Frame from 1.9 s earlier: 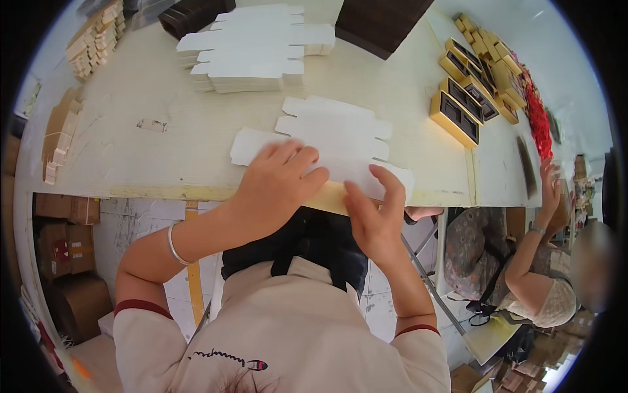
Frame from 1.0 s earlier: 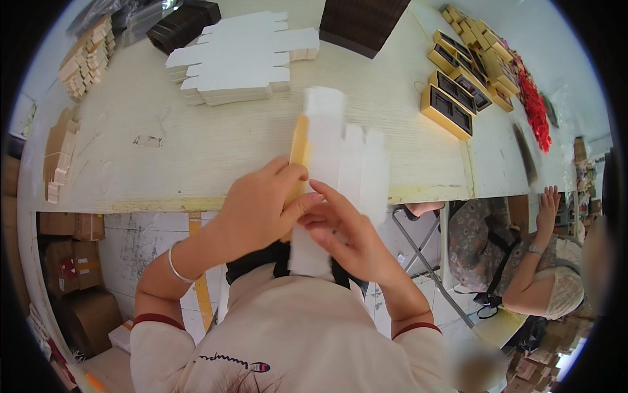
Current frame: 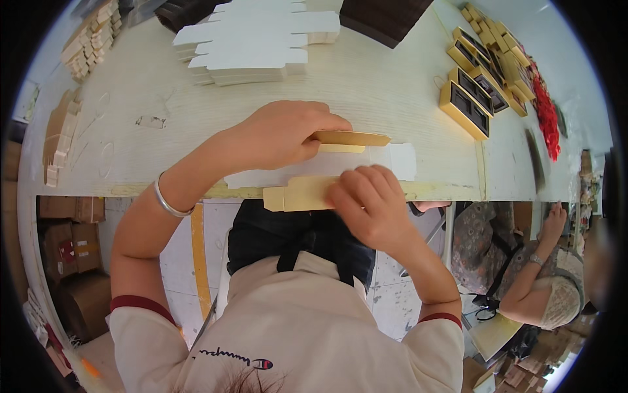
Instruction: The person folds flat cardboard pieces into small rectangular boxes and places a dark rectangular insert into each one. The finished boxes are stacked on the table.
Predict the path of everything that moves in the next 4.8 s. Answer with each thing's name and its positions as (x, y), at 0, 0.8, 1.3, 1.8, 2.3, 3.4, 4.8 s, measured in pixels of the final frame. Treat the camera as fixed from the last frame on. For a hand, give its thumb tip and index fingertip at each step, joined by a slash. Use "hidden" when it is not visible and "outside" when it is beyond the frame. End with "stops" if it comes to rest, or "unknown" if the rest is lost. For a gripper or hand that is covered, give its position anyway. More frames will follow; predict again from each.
gold and white cardboard box: (322, 169) (319, 158) (324, 160) (329, 154) (328, 143) (336, 133) (313, 162)
left hand: (312, 143)/(343, 129) (291, 155)/(298, 147) (290, 201)/(304, 188) (311, 204)/(313, 187) (320, 200)/(322, 176) (328, 183)/(329, 163) (277, 166)/(286, 156)
right hand: (334, 199)/(337, 187) (333, 201)/(325, 192) (323, 215)/(333, 197) (329, 207)/(337, 202) (333, 200)/(337, 190) (345, 181)/(354, 164) (365, 197)/(344, 176)

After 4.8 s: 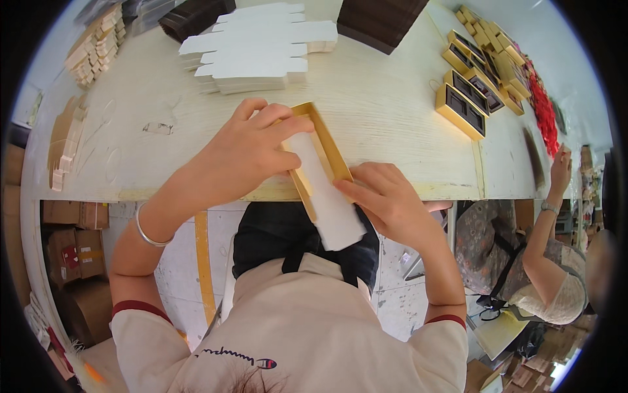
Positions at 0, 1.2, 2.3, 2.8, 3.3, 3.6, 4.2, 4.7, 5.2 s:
gold and white cardboard box: (314, 165) (311, 144) (312, 146) (334, 157) (339, 159) (334, 166) (334, 183) (321, 179) (312, 181)
dark brown plastic insert: hidden hidden hidden hidden outside (418, 123) (346, 171) (327, 167) (319, 171)
left hand: (280, 169)/(289, 160) (312, 194)/(309, 188) (310, 205)/(314, 184) (296, 172)/(315, 133) (315, 184)/(328, 128) (308, 188)/(325, 121) (304, 191)/(330, 130) (291, 183)/(329, 128) (280, 184)/(329, 131)
right hand: (365, 199)/(344, 178) (350, 208)/(326, 181) (340, 193)/(335, 192) (413, 23)/(408, 0) outside (456, 96)/(440, 96) (391, 208)/(383, 176) (369, 188)/(351, 173) (371, 191)/(353, 175)

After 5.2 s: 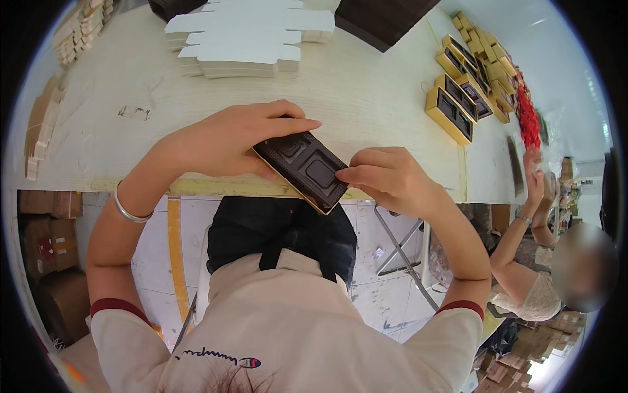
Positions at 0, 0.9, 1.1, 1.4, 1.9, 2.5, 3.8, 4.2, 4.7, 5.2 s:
gold and white cardboard box: (297, 177) (431, 130) (434, 107) stops
dark brown plastic insert: (305, 167) (437, 125) (441, 102) stops
gold and white cardboard box: (246, 27) (246, 27) (251, 26) (254, 12) (311, 153) (305, 141) (295, 165) (293, 166) (295, 162) (307, 169)
left hand: (263, 178)/(318, 126) (232, 88)/(234, 54) (223, 66)/(223, 54) (208, 42)/(219, 33) (300, 211)/(302, 195) (285, 210)/(295, 190) (288, 138)/(319, 117) (293, 139)/(321, 128) (275, 174)/(288, 154) (286, 212)/(300, 162)
right hand: (357, 190)/(340, 174) (441, 156)/(445, 136) (445, 132)/(449, 113) (445, 132)/(452, 111) (377, 228)/(380, 210) (327, 202)/(331, 180) (327, 200)/(328, 188) (314, 207)/(307, 193) (317, 170)/(316, 164) (308, 218)/(310, 196)

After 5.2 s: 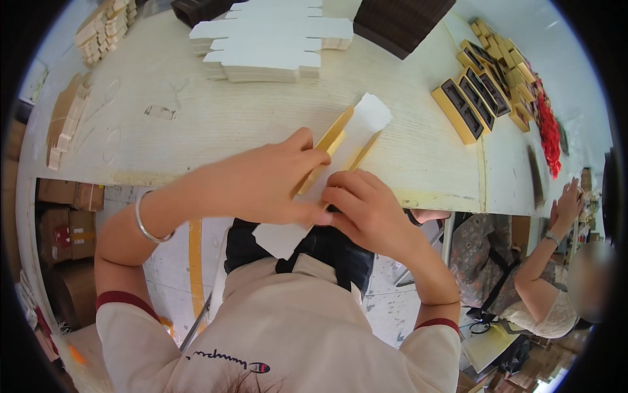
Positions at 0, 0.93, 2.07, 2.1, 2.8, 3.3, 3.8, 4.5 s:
gold and white cardboard box: (326, 172) (330, 161) (335, 140) (335, 140) (337, 157) (332, 148) (334, 145) (332, 135)
left hand: (303, 213)/(319, 165) (312, 208)/(305, 197) (328, 187)/(334, 167) (328, 184)/(334, 162) (300, 193)/(292, 187) (286, 171)/(300, 151) (296, 197)/(308, 177) (325, 186)/(321, 180)
right hand: (325, 220)/(328, 199) (343, 210)/(347, 203) (337, 195)/(339, 184) (336, 195)/(338, 183) (318, 213)/(317, 201) (349, 197)/(358, 193) (360, 195)/(355, 171) (345, 209)/(341, 175)

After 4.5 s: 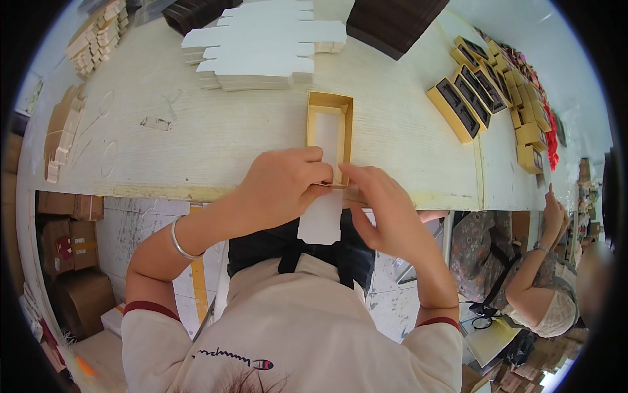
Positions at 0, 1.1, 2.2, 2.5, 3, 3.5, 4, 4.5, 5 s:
gold and white cardboard box: (329, 140) (329, 133) (343, 161) (347, 162) (342, 180) (328, 187) (332, 183) (349, 178) (490, 102)
dark brown plastic insert: hidden hidden outside outside (364, 178) (337, 176) (339, 172) (354, 171) (497, 99)
left hand: (324, 191)/(319, 186) (312, 182)/(315, 175) (311, 194)/(309, 139) (312, 195)/(313, 139) (311, 203)/(329, 145) (294, 190)/(332, 132) (305, 192)/(330, 135) (320, 200)/(342, 147) (223, 31)/(212, 27)
right hand: (344, 214)/(339, 180) (344, 184)/(336, 177) outside outside (388, 150)/(396, 141) (381, 204)/(374, 187) (346, 224)/(354, 178) (361, 209)/(361, 172) (499, 127)/(507, 112)

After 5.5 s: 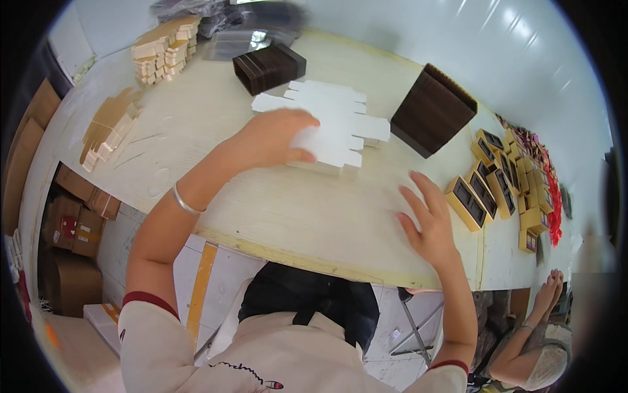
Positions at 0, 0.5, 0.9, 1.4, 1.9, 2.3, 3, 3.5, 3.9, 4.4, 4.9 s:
gold and white cardboard box: (320, 120) (357, 156) (357, 241) (361, 236) (352, 263) (356, 245) (350, 243) (353, 237) (360, 248) (364, 240) (368, 233)
left hand: (309, 145)/(305, 125) (325, 212)/(330, 202) (345, 272)/(352, 264) (350, 258)/(359, 244) (346, 236)/(365, 222) (363, 220)/(379, 214) (359, 230)/(380, 220) (336, 281)/(340, 245) (327, 280)/(344, 265) (349, 277)/(351, 267) (347, 282)/(358, 259)
right hand: (403, 214)/(406, 189) (396, 242)/(405, 227) (371, 289)/(380, 272) (374, 260)/(376, 259) (369, 307)/(379, 278) (377, 270)/(379, 260) (363, 252)/(363, 251) (363, 268)/(359, 252) (355, 287)/(367, 282) (357, 300)/(359, 273) (362, 276)/(367, 269)

